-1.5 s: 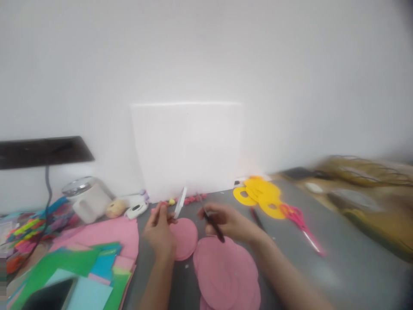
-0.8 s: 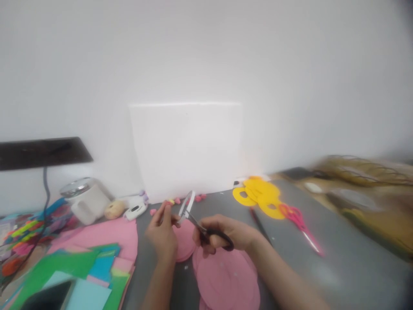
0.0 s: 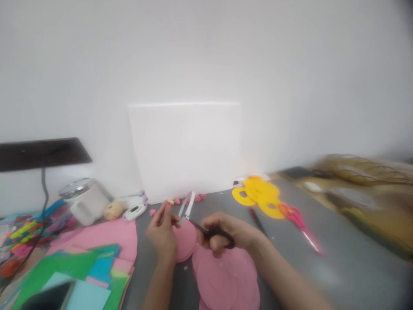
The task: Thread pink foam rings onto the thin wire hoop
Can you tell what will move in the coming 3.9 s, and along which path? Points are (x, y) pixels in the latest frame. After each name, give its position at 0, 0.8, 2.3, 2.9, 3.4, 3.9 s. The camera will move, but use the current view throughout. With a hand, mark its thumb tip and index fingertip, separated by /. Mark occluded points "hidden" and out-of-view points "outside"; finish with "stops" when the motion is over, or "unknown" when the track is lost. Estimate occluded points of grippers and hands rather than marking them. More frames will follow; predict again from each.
black-handled scissors: (206, 231) (216, 227) (212, 229) (210, 232) (225, 213) (226, 224)
thin tape roll hoop: (187, 205) (197, 223) stops
small pink folded craft piece: (168, 206) (183, 205) (184, 207) (184, 208) (182, 206) (189, 204)
left hand: (171, 206)/(167, 202) (187, 207)/(184, 202) (186, 209)/(184, 205) (186, 209)/(185, 206) (185, 207)/(183, 203) (192, 208)/(190, 204)
right hand: (206, 246)/(203, 245) (216, 242)/(208, 222) (222, 226)/(192, 217) (216, 228)/(189, 207) (232, 219)/(219, 201) (224, 218)/(217, 211)

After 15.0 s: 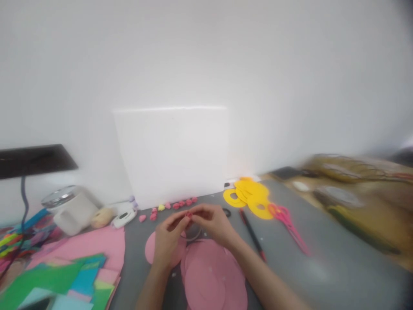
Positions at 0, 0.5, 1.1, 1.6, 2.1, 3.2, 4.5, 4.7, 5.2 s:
right hand: (191, 218)/(188, 216) (192, 215)/(189, 215) (191, 215)/(191, 212) (192, 211)/(190, 218) (193, 209)/(194, 221) (191, 213)/(189, 216) stops

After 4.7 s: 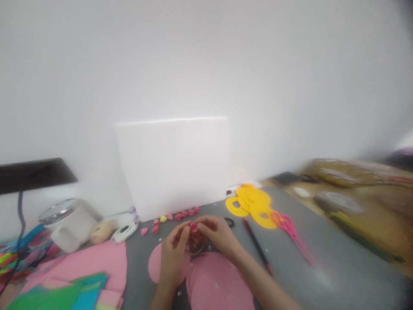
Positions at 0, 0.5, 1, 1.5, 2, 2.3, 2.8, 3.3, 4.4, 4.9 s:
small pink folded craft piece: (194, 227) (193, 227) (195, 227) (209, 213) (204, 207) stops
left hand: (190, 228)/(192, 224) (193, 229)/(194, 226) (192, 229)/(193, 226) (178, 225)/(183, 230) (176, 225)/(180, 225) stops
right hand: (196, 226)/(193, 228) (196, 226)/(193, 228) (194, 235)/(193, 228) (208, 217)/(209, 214) (204, 212)/(203, 210) (205, 212)/(205, 212) (205, 213)/(201, 205) stops

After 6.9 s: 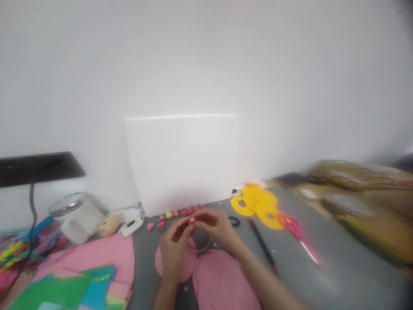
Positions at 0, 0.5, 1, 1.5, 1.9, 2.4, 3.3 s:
small pink folded craft piece: (192, 221) (192, 222) (193, 219) (210, 206) stops
left hand: (192, 225)/(191, 220) (191, 225)/(190, 219) (193, 226)/(190, 217) (187, 221)/(186, 214) (185, 221)/(185, 214) stops
right hand: (194, 224)/(192, 220) (195, 226)/(192, 221) (198, 218)/(195, 216) (213, 206)/(211, 208) (212, 204)/(208, 206) stops

